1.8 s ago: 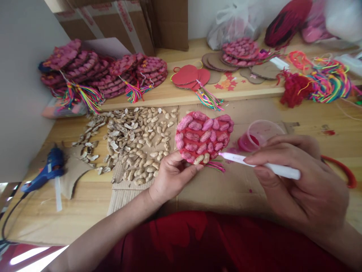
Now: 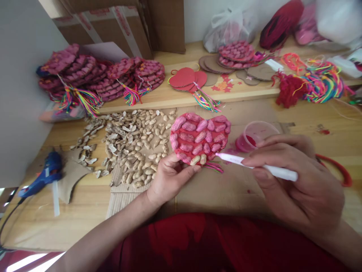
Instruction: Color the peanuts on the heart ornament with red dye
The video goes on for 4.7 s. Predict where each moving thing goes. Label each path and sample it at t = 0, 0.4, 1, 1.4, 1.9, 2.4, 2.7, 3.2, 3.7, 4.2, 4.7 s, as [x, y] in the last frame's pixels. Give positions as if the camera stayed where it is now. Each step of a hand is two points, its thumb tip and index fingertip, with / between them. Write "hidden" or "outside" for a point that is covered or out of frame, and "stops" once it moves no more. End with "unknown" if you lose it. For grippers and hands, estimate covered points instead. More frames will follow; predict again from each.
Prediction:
white brush pen with pink tip: [257, 165] [263, 152] [269, 137] [267, 138] [289, 151] [257, 167] [262, 161] [260, 163] [256, 170] [258, 170] [254, 168]
left hand: [202, 168]/[199, 160] [201, 167]/[198, 161] [201, 168]/[199, 160] [201, 167]/[199, 162] [201, 167]/[196, 160] [202, 168]/[199, 160] [202, 168]/[197, 158] [202, 168]/[197, 159] [200, 165]/[194, 157] [200, 163]/[193, 155] [200, 163]/[193, 153]

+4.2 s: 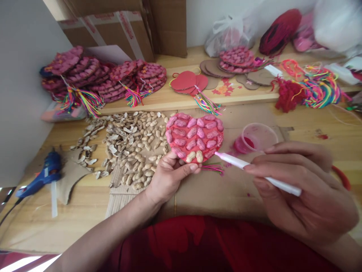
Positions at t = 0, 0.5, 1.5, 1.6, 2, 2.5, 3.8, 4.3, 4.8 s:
white brush pen with pink tip: [258, 173] [254, 171] [244, 178] [245, 175] [258, 166] [261, 164] [294, 138] [268, 137] [268, 138]
right hand: [254, 174]/[248, 170] [250, 173]/[243, 168] [242, 180]/[235, 175] [244, 179]/[237, 174] [253, 170]/[248, 164] [257, 169]/[253, 162] [291, 139]/[290, 133] [268, 135]/[266, 131] [266, 136]/[266, 131]

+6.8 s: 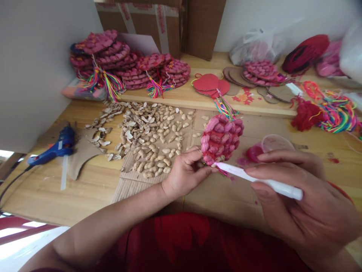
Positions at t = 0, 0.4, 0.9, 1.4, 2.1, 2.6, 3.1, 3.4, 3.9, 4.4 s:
white brush pen with pink tip: [259, 179] [255, 181] [259, 176] [264, 169] [260, 180] [269, 175] [261, 173] [258, 181] [259, 175] [291, 171]
left hand: [221, 173]/[217, 165] [220, 171]/[216, 166] [222, 174]/[216, 166] [220, 170]/[217, 163] [221, 171]/[217, 162] [223, 174]/[217, 162] [221, 172]/[213, 160] [221, 173]/[213, 160] [223, 172]/[215, 162] [221, 170]/[214, 158]
right hand: [252, 179]/[249, 171] [251, 183]/[246, 173] [251, 178]/[250, 166] [256, 173]/[257, 160] [257, 180]/[250, 170] [261, 175]/[255, 166] [258, 177]/[254, 165] [254, 183]/[249, 175] [255, 179]/[250, 171] [283, 172]/[279, 161]

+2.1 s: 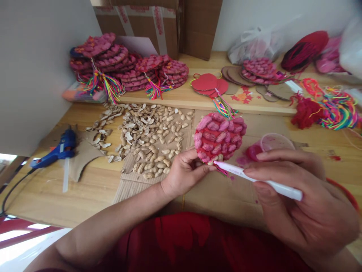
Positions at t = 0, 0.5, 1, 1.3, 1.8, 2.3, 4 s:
white brush pen with pink tip: [259, 179] [268, 174] [260, 172] [257, 180] [257, 174] [289, 169] [319, 172]
right hand: [256, 179]/[249, 169] [260, 174]/[254, 165] [257, 176]/[252, 164] [253, 182]/[247, 174] [254, 178]/[248, 170] [282, 170]/[277, 160] [295, 180]/[289, 165]

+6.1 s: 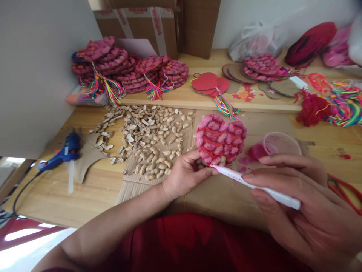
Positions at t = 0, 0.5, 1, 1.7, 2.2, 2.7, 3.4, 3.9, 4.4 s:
white brush pen with pink tip: [257, 185] [259, 182] [260, 185] [262, 175] [264, 177] [261, 176] [261, 181] [264, 175] [321, 149]
left hand: [224, 177]/[218, 163] [226, 178]/[217, 165] [226, 176]/[217, 163] [221, 173]/[214, 162] [221, 172]/[212, 161] [220, 172]/[212, 161] [221, 173]/[214, 161] [221, 172]/[215, 160] [220, 168]/[215, 152]
right hand: [256, 187]/[250, 180] [257, 185]/[251, 177] [258, 186]/[252, 179] [258, 180]/[253, 169] [260, 182]/[254, 173] [258, 180]/[253, 170] [255, 182]/[248, 175] [263, 181]/[257, 171] [319, 147]/[317, 142]

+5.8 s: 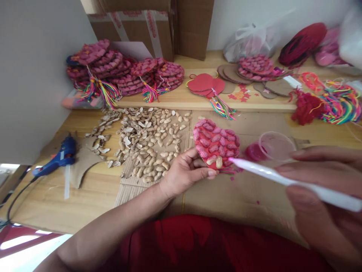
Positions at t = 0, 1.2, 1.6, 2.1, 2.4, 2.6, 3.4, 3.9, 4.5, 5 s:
white brush pen with pink tip: hidden [250, 191] [254, 190] [253, 188] [255, 188] [255, 189] [263, 180] [254, 181] [249, 182] [252, 182]

